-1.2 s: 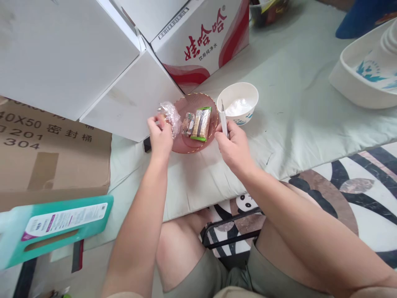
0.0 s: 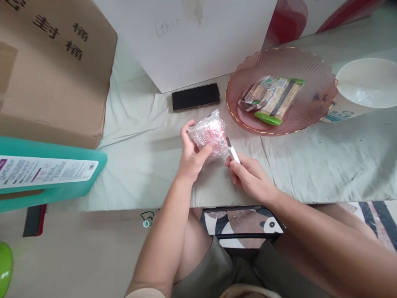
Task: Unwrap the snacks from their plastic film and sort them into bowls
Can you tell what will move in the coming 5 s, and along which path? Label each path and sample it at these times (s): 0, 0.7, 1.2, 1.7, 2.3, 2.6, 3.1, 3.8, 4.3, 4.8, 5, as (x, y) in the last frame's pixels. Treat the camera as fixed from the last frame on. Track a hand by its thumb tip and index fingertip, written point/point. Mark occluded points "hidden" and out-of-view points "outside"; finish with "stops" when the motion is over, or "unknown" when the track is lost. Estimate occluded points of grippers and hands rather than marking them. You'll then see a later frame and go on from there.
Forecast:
pink snack packets: (211, 137) (220, 140) (217, 137) (204, 135) (189, 131) (202, 140) (210, 145) (215, 157) (212, 155) (214, 151) (214, 152)
clear plastic film: (208, 133) (218, 137) (217, 134) (203, 131) (188, 129) (202, 139) (208, 146) (212, 158) (211, 156) (217, 153) (216, 153)
white utility knife: (234, 155) (244, 151) (227, 147) (218, 154) (233, 148) (238, 149) (246, 147) (254, 147) stops
left hand: (214, 143)/(194, 122) (224, 144)/(204, 123) (215, 138)/(199, 121) (195, 131)/(179, 120) (197, 139)/(164, 122) (203, 145)/(187, 134) (187, 139)/(187, 142) (198, 146)/(196, 149) (174, 145)/(172, 150) (189, 155)/(189, 142) (194, 150)/(192, 151)
right hand: (228, 161)/(228, 171) (232, 157)/(234, 161) (221, 150)/(224, 166) (213, 160)/(218, 173) (244, 156)/(231, 148) (253, 155)/(239, 148) (259, 158)/(248, 158) (228, 158)/(219, 144) (262, 156)/(255, 158) (252, 165)/(244, 147) (249, 159)/(241, 151)

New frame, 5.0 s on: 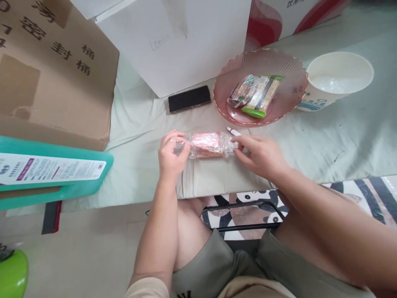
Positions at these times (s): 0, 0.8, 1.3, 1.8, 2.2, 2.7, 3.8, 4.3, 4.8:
pink snack packets: (207, 145) (205, 153) (209, 155) (206, 154) (209, 154) (223, 150) (329, 100) (335, 99) (315, 102)
clear plastic film: (208, 146) (204, 146) (204, 149) (199, 161) (190, 161) (197, 160) (205, 158) (214, 160) (214, 160)
green-edged cracker packets: (263, 96) (263, 96) (263, 96) (263, 96) (263, 96) (263, 96) (263, 96) (272, 87) (218, 108)
small brown snack packets: (243, 91) (243, 91) (243, 91) (243, 91) (243, 91) (243, 91) (243, 91) (250, 80) (197, 107)
left hand: (188, 144)/(187, 145) (167, 125)/(170, 133) (166, 129)/(169, 139) unknown
right hand: (237, 149)/(231, 142) (235, 138)/(230, 133) (220, 163)/(221, 167) (211, 161)/(205, 155) (210, 162)/(201, 144) (219, 162)/(215, 144) (366, 75)/(334, 79) (392, 69)/(350, 73) (362, 74)/(327, 77)

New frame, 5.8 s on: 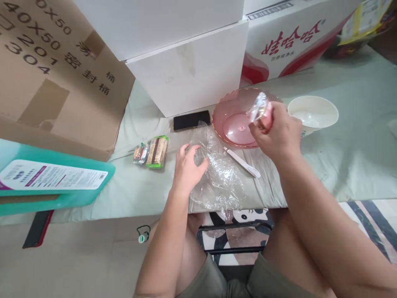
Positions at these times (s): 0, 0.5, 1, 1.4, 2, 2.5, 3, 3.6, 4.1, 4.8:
pink snack packets: (263, 114) (249, 135) stops
clear plastic film: (216, 174) (218, 174) (210, 176) (212, 177) (206, 176) (209, 179) (210, 175) (209, 176) (204, 180) (204, 178)
left hand: (204, 159)/(201, 149) (205, 164)/(200, 152) (196, 169)/(188, 157) (198, 174)/(192, 161) (195, 179)/(192, 162) (189, 203)/(194, 204) (180, 183)/(177, 186) (178, 165)/(179, 171) (178, 165)/(178, 168) (163, 171)/(162, 178)
right hand: (253, 124)/(261, 110) (248, 145)/(246, 139) (233, 186)/(232, 182) (237, 169)/(234, 171) (229, 205)/(218, 202) (243, 180)/(243, 178) (240, 172)/(243, 170) (238, 189)/(229, 184) (220, 201)/(214, 183) (235, 179)/(240, 160)

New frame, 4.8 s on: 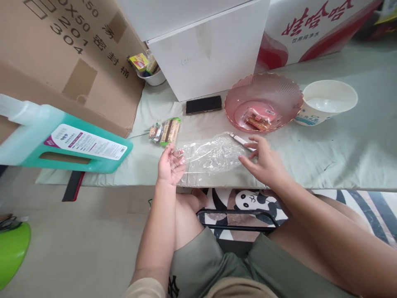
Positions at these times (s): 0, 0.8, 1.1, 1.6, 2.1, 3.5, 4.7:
clear plastic film: (210, 157) (212, 172) (215, 165) (212, 173) (213, 170) (224, 168) (230, 176)
left hand: (174, 143)/(173, 151) (184, 151)/(183, 159) (179, 142)/(180, 148) (190, 157)/(185, 159) (189, 154)/(183, 155) (188, 144)/(185, 147) (213, 157)/(210, 158)
right hand: (239, 157)/(246, 141) (232, 164)/(233, 151) (241, 158)/(244, 161) (233, 164)/(235, 152) (238, 160)/(231, 149) (256, 150)/(248, 145) (261, 180)/(259, 172)

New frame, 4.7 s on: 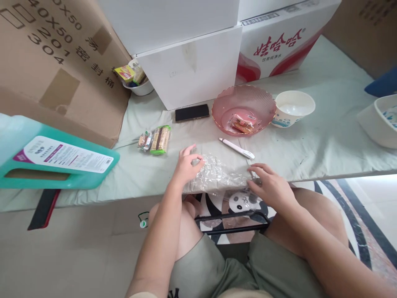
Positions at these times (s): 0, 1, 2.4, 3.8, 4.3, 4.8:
clear plastic film: (223, 178) (221, 163) (218, 163) (219, 163) (228, 175) (229, 154)
left hand: (205, 161)/(203, 162) (193, 143)/(186, 146) (201, 165)/(208, 154) (207, 164)/(205, 168) (229, 187)/(227, 179) (224, 154)/(221, 155)
right hand: (251, 179)/(249, 172) (256, 149)/(254, 148) (240, 177)/(239, 181) (230, 172)/(224, 159) (235, 177)/(229, 175) (235, 157)/(234, 158)

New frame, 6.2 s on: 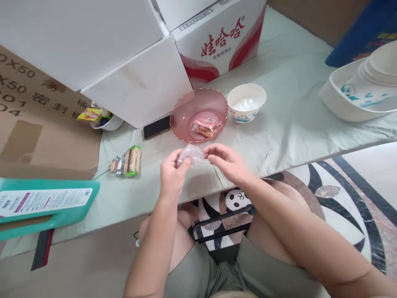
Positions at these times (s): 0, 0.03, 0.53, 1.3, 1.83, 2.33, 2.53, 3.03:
green-edged cracker packets: (132, 161) (132, 161) (132, 161) (132, 161) (134, 158) (139, 157) (151, 162) (165, 166)
left hand: (193, 155)/(192, 151) (192, 150)/(191, 146) (244, 109)/(249, 105) (236, 91)/(233, 101) (149, 167)/(139, 159) (134, 162)/(131, 154) (130, 163)/(146, 154) (147, 157)/(162, 155)
right hand: (206, 159)/(203, 158) (208, 155)/(205, 155) (207, 155)/(205, 156) (201, 162)/(198, 164) (183, 181)/(182, 184) (184, 176)/(182, 178) (194, 165)/(188, 159) (192, 166)/(189, 162)

